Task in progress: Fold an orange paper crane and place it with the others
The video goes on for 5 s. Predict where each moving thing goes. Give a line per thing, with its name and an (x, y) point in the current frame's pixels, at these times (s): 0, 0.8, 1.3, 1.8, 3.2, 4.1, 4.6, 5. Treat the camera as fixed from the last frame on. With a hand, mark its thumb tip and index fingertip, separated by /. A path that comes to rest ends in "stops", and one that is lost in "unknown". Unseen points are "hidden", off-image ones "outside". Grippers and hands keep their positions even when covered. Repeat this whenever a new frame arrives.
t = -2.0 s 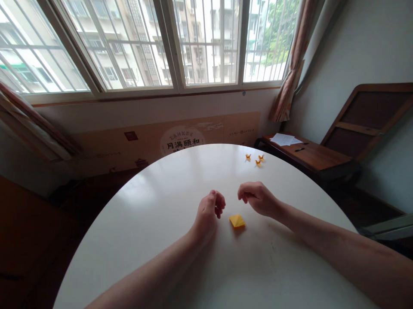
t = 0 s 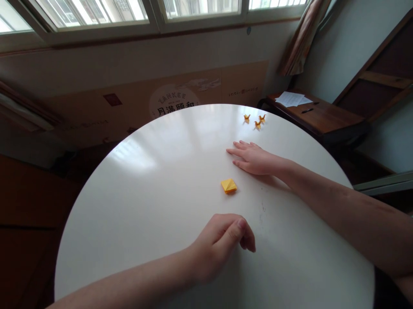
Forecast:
left hand: (248, 219)/(254, 257) (227, 211)/(229, 188) (228, 213)/(230, 188) (228, 213)/(232, 189) (227, 212)/(231, 190) (226, 214)/(233, 202) (226, 209)/(231, 208) (227, 210)/(233, 207)
right hand: (234, 161)/(227, 150) (240, 182)/(229, 177) (233, 189)/(227, 182) (232, 189)/(230, 190) (234, 189)/(231, 191) (232, 190)/(232, 190) stops

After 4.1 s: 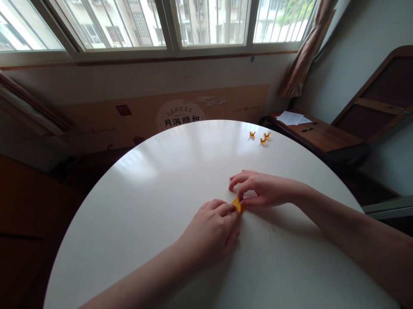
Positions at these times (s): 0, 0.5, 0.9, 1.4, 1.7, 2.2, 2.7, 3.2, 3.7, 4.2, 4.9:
left hand: (237, 233)/(244, 220) (237, 228)/(241, 226) (238, 228)/(243, 225) (237, 229)/(243, 231) (237, 227)/(242, 229) (238, 227)/(242, 226) (238, 228)/(244, 223) (236, 228)/(240, 229) (236, 229)/(245, 221) stops

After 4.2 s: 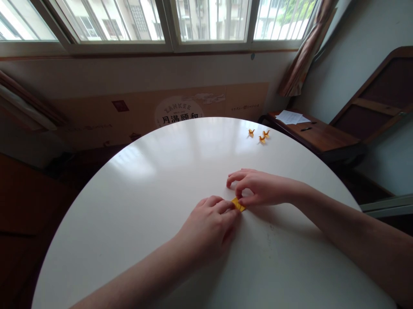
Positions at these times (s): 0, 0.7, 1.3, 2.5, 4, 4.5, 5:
orange folded origami paper: (238, 205) (239, 205) (235, 206) (233, 207) (240, 213) (243, 215) (245, 218)
left hand: (234, 227)/(242, 217) (234, 227)/(243, 219) (237, 236)/(244, 222) (247, 257)/(253, 239) (243, 252)/(249, 225) stops
right hand: (239, 204)/(243, 205) (239, 198)/(235, 197) (236, 202)/(238, 200) (235, 206)/(237, 206) (244, 211)/(242, 214) (250, 216)/(247, 219) (250, 220)/(247, 221)

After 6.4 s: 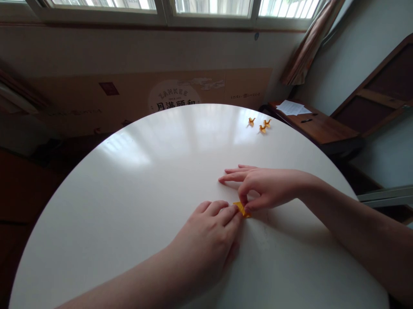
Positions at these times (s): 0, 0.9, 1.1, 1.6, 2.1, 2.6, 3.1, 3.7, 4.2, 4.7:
orange folded origami paper: (242, 209) (243, 209) (242, 209) (242, 209) (242, 209) (243, 210) (243, 210) (241, 206) (232, 201) (230, 199)
left hand: (239, 241)/(248, 219) (241, 239)/(248, 217) (239, 238)/(247, 217) (238, 240)/(247, 221) (236, 239)/(244, 226) (236, 241)/(247, 220) (238, 242)/(248, 220) (244, 246)/(244, 215) (242, 241)/(238, 207) (243, 238)/(240, 211)
right hand: (246, 213)/(246, 213) (244, 209)/(249, 211) (243, 210)/(248, 211) (243, 208)/(246, 211) (242, 207)/(250, 207) (247, 197)/(255, 191) (246, 211)/(252, 195) (241, 162)/(244, 162) (241, 197)/(236, 202) (237, 194)/(234, 202)

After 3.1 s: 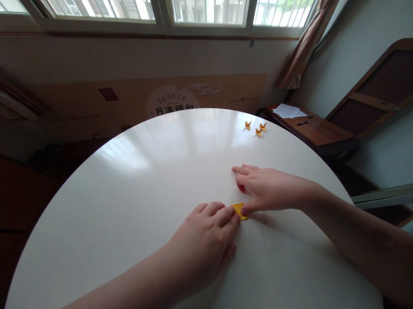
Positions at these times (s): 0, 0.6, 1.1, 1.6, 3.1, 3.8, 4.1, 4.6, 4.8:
orange folded origami paper: (239, 211) (237, 207) (228, 202) (227, 201) (228, 201) (228, 202) (225, 199) stops
left hand: (235, 243)/(245, 222) (240, 248)/(240, 217) (239, 243)/(235, 209) (239, 240)/(237, 212) (241, 248)/(234, 208) (235, 237)/(233, 213) (230, 236)/(229, 216) (228, 236)/(231, 207) (231, 243)/(234, 229)
right hand: (243, 213)/(248, 197) (238, 164)/(241, 164) (237, 198)/(232, 204) (234, 196)/(230, 204) (239, 195)/(244, 204) (236, 178)/(233, 181) (236, 190)/(232, 190) (234, 201)/(224, 195) (232, 192)/(225, 191)

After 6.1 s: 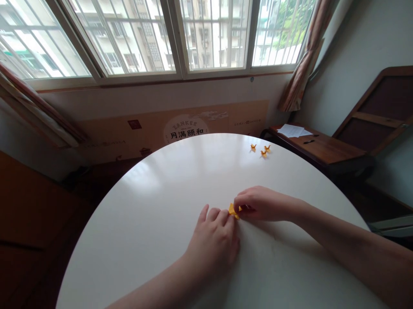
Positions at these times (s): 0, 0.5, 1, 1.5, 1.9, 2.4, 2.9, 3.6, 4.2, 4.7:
orange folded origami paper: (234, 210) (235, 215) (232, 211) (232, 208) (231, 208) (233, 209) (240, 216) stops
left hand: (236, 238)/(237, 224) (247, 253)/(245, 257) (217, 201)/(224, 202) (225, 217)/(233, 212) (226, 217)/(233, 213) (228, 220)/(234, 223) (237, 234)/(242, 235) (238, 233)/(242, 230) (238, 232)/(245, 222) (236, 231)/(241, 220)
right hand: (242, 214)/(243, 215) (241, 210)/(240, 216) (240, 214)/(235, 216) (238, 217)/(236, 212) (235, 212)/(235, 211) (237, 212)/(237, 213) (244, 216)/(245, 217) (245, 212)/(242, 214) (245, 209)/(242, 212) (244, 211)/(237, 213)

